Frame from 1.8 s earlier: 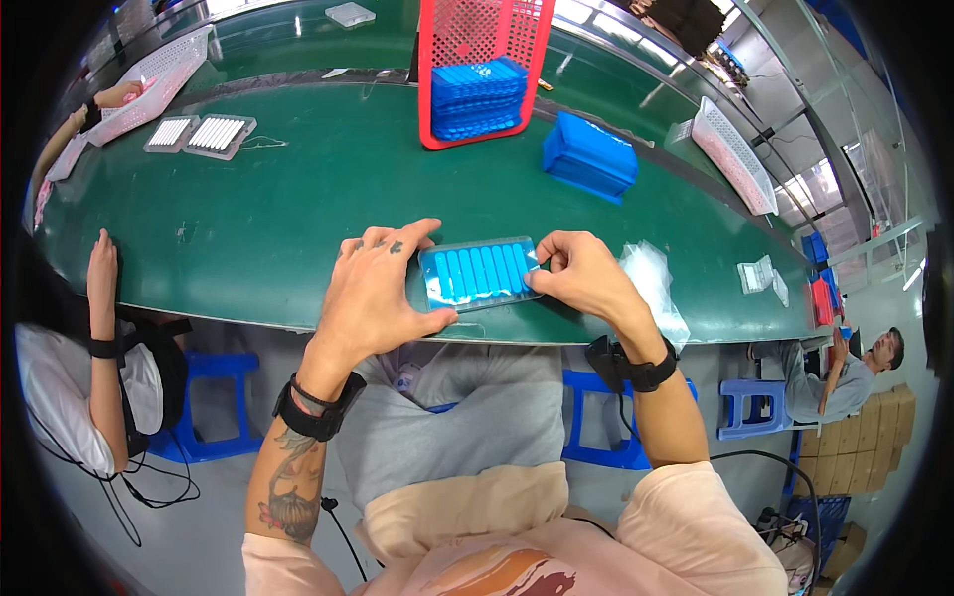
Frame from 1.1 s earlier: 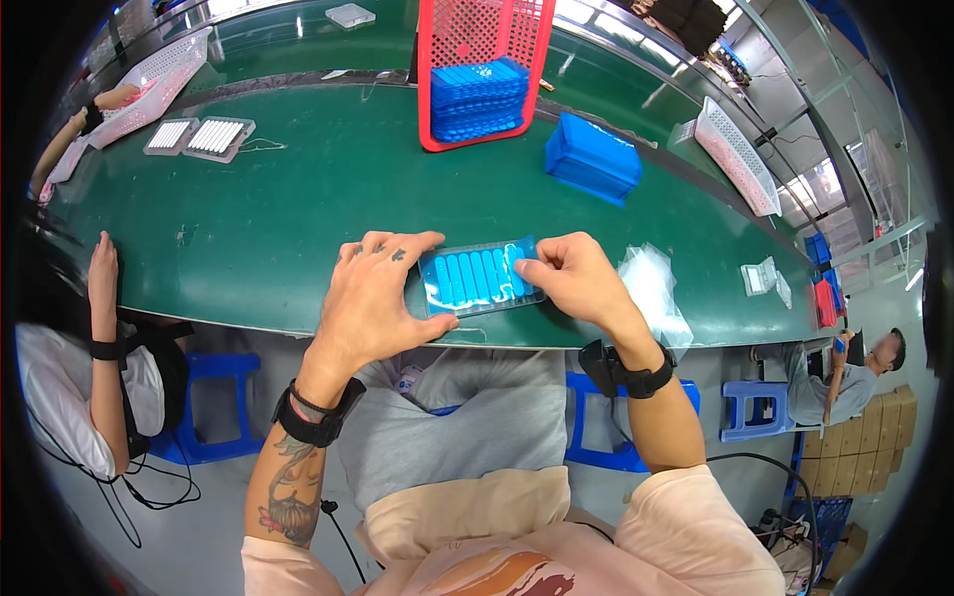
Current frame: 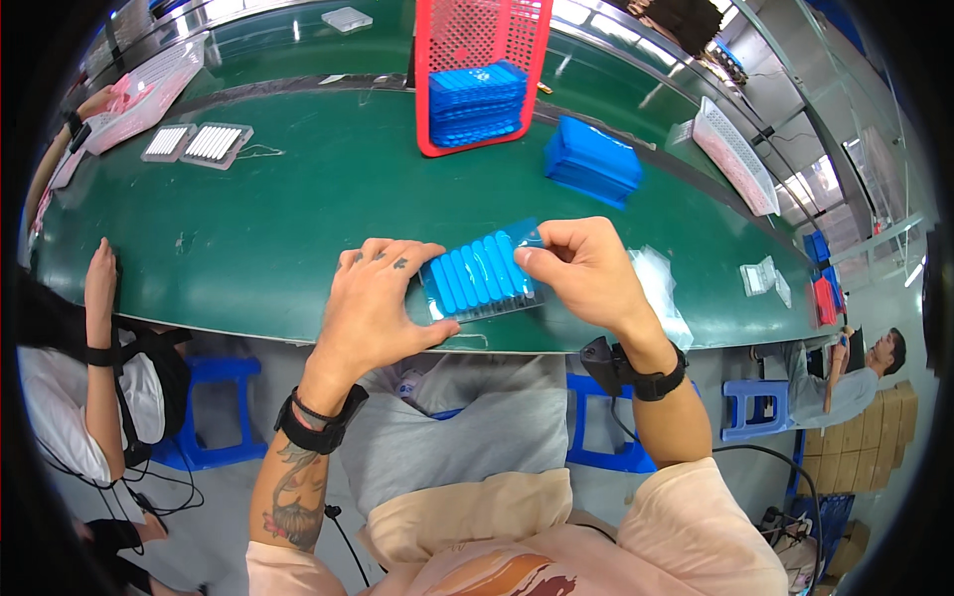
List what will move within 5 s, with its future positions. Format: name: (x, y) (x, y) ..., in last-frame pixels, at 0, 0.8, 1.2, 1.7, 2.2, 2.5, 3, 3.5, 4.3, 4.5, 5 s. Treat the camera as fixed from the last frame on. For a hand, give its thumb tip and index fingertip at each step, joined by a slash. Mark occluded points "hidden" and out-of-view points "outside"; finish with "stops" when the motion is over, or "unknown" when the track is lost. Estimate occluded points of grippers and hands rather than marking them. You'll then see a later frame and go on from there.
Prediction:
blue film sheet with strips: (483, 271) (491, 274) (529, 193) (469, 71) (484, 101) (478, 84) stops
clear ribbed plastic tray: (483, 289) (487, 293) (477, 286) (476, 277) (497, 282) (489, 277) (433, 286) (550, 302) (759, 256) (756, 268) (761, 249)
left hand: (442, 327)/(434, 255) (442, 326)/(435, 256) (440, 330)/(431, 262) (441, 319)/(428, 257) (465, 322)/(452, 257) (460, 313)/(450, 237) (417, 318)/(413, 238) (404, 308)/(405, 233) (406, 309)/(404, 236) (404, 307)/(408, 235) (411, 310)/(411, 240)
right hand: (519, 255)/(539, 276) (528, 258)/(550, 285) (527, 189)/(576, 209) (498, 61)/(513, 72) (527, 84)/(535, 66) (530, 291)/(511, 190) (462, 328)/(444, 238) (578, 337)/(572, 282) (740, 257)/(772, 239) (739, 264)/(772, 257) (748, 245)/(782, 241)

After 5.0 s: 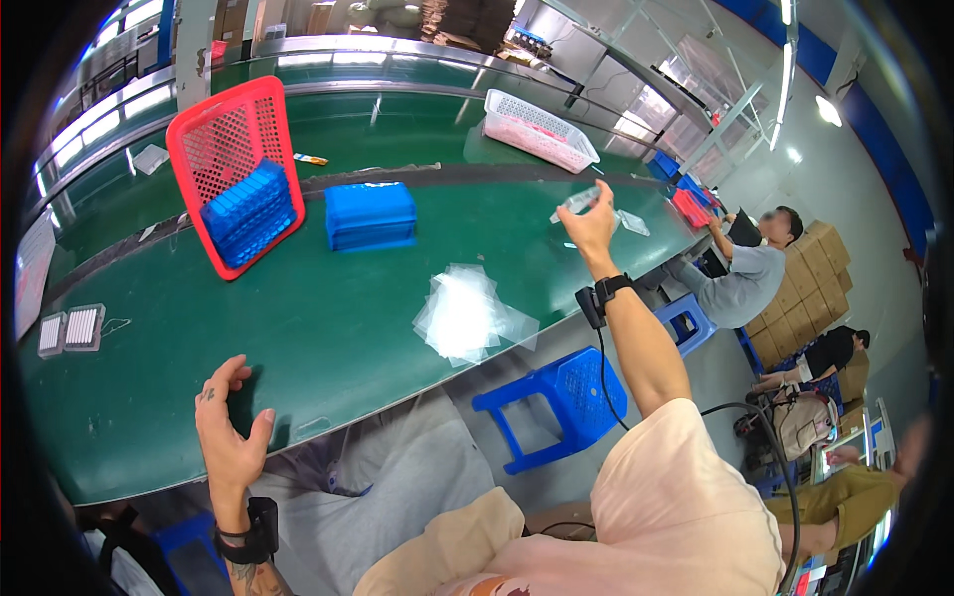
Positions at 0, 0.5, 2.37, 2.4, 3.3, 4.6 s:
clear ribbed plastic tray: (578, 204) (330, 367) (400, 364) (407, 346) (538, 273) (525, 276)
left hand: (266, 418)/(239, 361) (278, 426)/(237, 364) (240, 398)/(227, 372) (238, 399)/(226, 373) (246, 395)/(231, 370) (269, 386)/(260, 365)
right hand: (562, 207)/(598, 185) (370, 371)/(313, 327) (436, 374)/(391, 328) (440, 361)/(400, 313) (500, 278)/(517, 257) (318, 365)/(304, 319)

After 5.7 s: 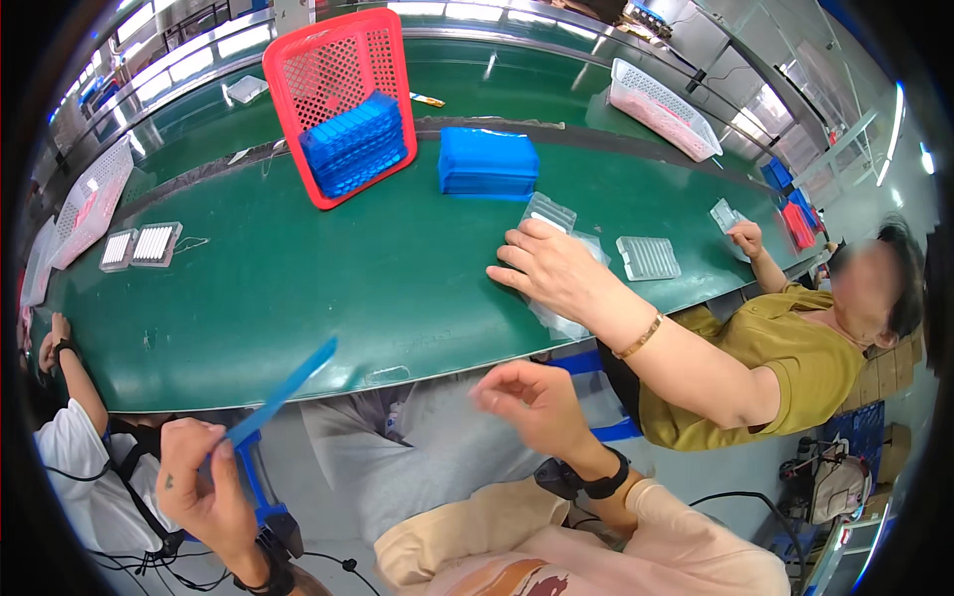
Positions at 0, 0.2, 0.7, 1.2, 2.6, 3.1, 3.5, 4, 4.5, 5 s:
blue film sheet with strips: (280, 395) (325, 438) (369, 466) (396, 479) (382, 320) (379, 326) (365, 332) (388, 322) (354, 343) (535, 349)
clear ribbed plastic tray: (546, 219) (546, 219) (546, 219) (501, 254) (345, 339) (347, 337) (345, 340) (358, 336) (370, 329) (380, 322)
left hand: (217, 439)/(212, 430) (273, 461)/(264, 447) (315, 479)/(306, 465) (355, 485)/(352, 477) (340, 363)/(329, 342) (341, 368)/(329, 347) (342, 364)/(332, 346) (351, 374)/(327, 327) (363, 376)/(318, 305) (375, 370)/(343, 299)
right hand: (488, 391)/(481, 387) (481, 409)/(475, 396) (594, 282)/(595, 263) (535, 258)/(501, 226) (417, 295)/(409, 288) (456, 267)/(458, 257) (405, 362)/(358, 338) (437, 309)/(439, 278) (389, 322)/(413, 332) (562, 369)/(566, 365)

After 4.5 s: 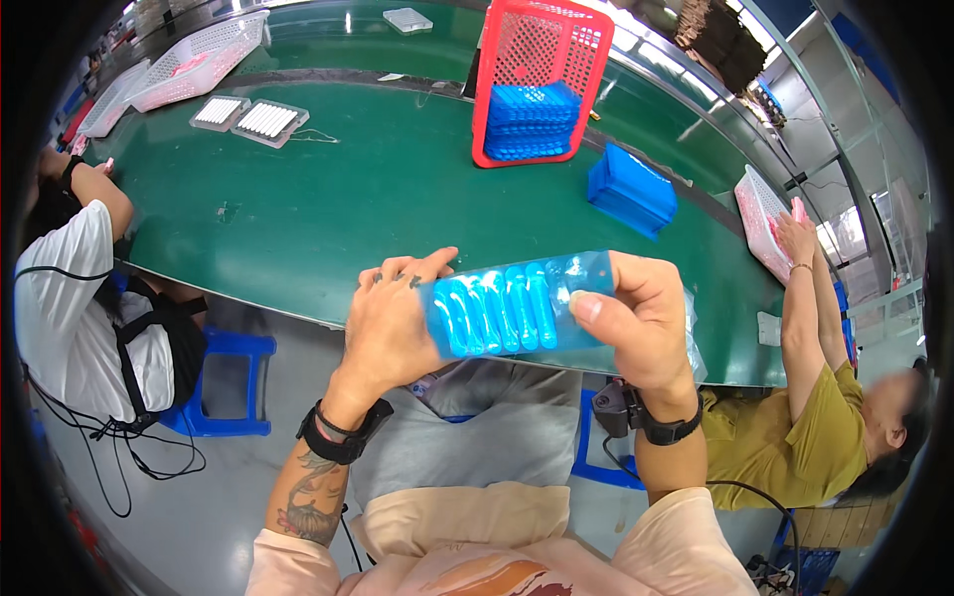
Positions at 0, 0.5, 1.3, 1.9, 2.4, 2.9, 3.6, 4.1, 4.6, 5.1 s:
blue film sheet with strips: (519, 307) (656, 375) (673, 488) (627, 416) (542, 403) (532, 415) (534, 391) (526, 392) (511, 404) (517, 399)
clear ribbed plastic tray: (507, 298) (514, 295) (722, 346) stops
left hand: (461, 339)/(448, 252) (475, 338)/(474, 258) (709, 350)/(712, 313) (562, 422)/(580, 391) (513, 416)/(517, 393) (499, 411)/(505, 393) (489, 410)/(499, 397) (486, 413)/(498, 402) (477, 406)/(478, 395) (478, 401)/(481, 372)
right hand: (571, 302)/(579, 320) (666, 397)/(665, 395) (632, 507)/(640, 503) (626, 395)/(598, 401) (659, 368)/(625, 390) (544, 400)/(549, 350) (524, 408)/(533, 393) (522, 413)/(530, 398) (537, 396)/(541, 384) (560, 370)/(569, 363)

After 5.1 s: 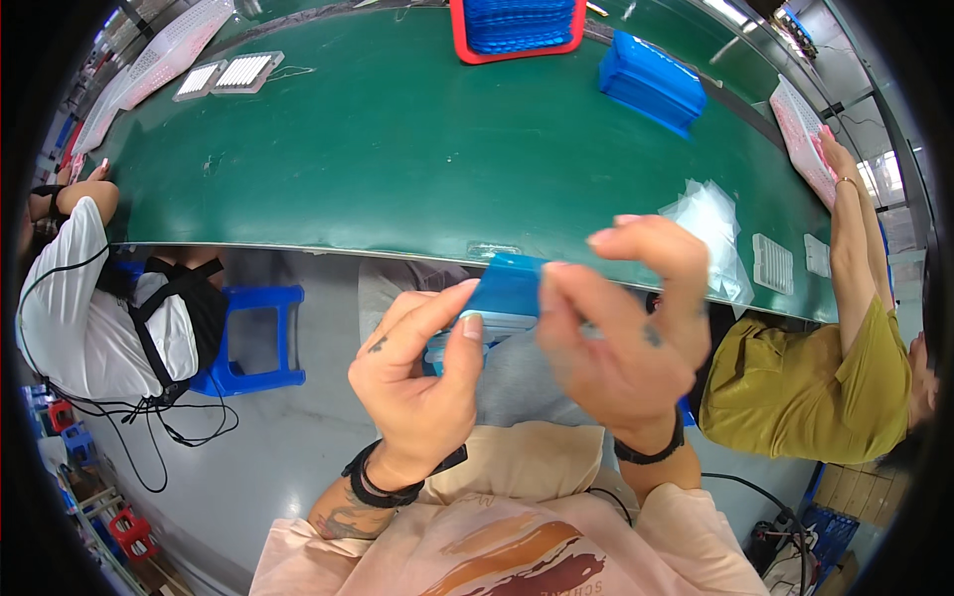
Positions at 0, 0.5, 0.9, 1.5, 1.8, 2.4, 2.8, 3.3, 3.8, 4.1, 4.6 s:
blue film sheet with strips: (492, 308) (491, 305) (499, 305) (503, 307) (498, 318) (391, 290) (494, 3) outside outside stops
clear backing film: hidden hidden hidden hidden (529, 338) (726, 248) (703, 271) (675, 297) (649, 320) (665, 313) (627, 300)
left hand: (471, 319)/(470, 282) (475, 328)/(489, 296) (474, 337)/(497, 309) (476, 338)/(498, 311) (473, 338)/(491, 307) (354, 300)/(353, 268) outside (529, 3)/outside (642, 335)/(654, 311) (658, 346)/(656, 308) (598, 289)/(615, 314)
right hand: (568, 276)/(574, 262) (518, 319)/(518, 286) (520, 329)/(513, 301) (530, 329)/(516, 306) (534, 307)/(530, 288) (750, 226)/(744, 223) (702, 265)/(705, 256) (689, 275)/(703, 255) (657, 308)/(679, 285) (663, 334)/(676, 320) (625, 427)/(617, 327)

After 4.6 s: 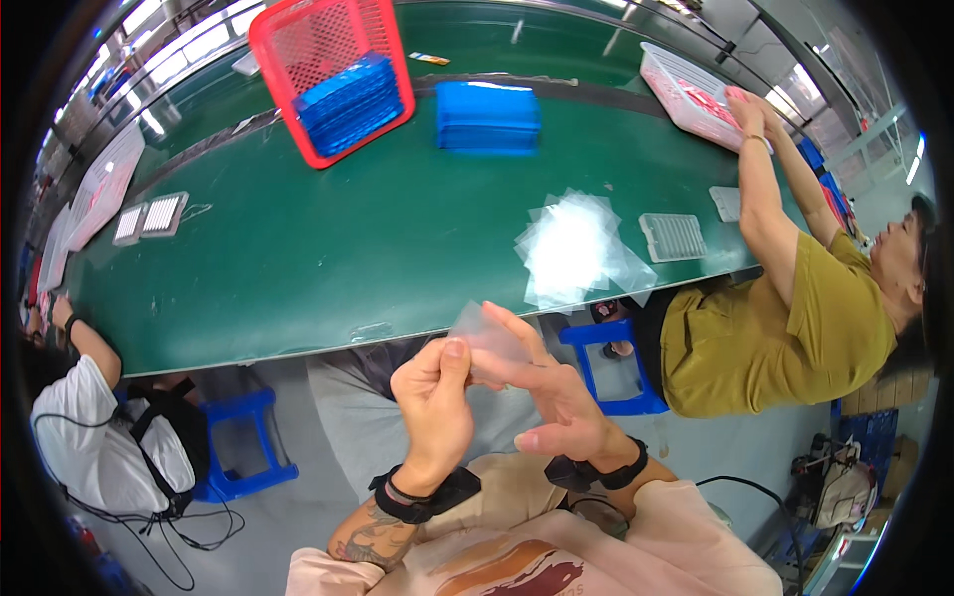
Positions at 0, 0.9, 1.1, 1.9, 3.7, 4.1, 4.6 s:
blue film sheet with strips: (343, 89) (343, 89) (343, 89) (343, 89) (343, 89) (344, 88) (307, 97)
clear backing film: (489, 337) (442, 381) (503, 346) hidden hidden hidden hidden
pile of clear films: (572, 247) (551, 284) (554, 315) hidden hidden hidden hidden
red plastic basket of blue sheets: (332, 72) (332, 72) (332, 72) (332, 72) (332, 72) (363, 78) (332, 74)
left hand: (454, 338)/(485, 352) (451, 365)/(472, 375) (488, 348)/(503, 350) (459, 379)/(506, 382) (329, 323)/(320, 309) (339, 319)/(329, 307) (325, 315)/(316, 296)
right hand: (516, 449)/(474, 367) (530, 305)/(551, 294) (540, 314)/(553, 322) (475, 428)/(474, 393) (358, 54)/(362, 12) (359, 2)/outside outside

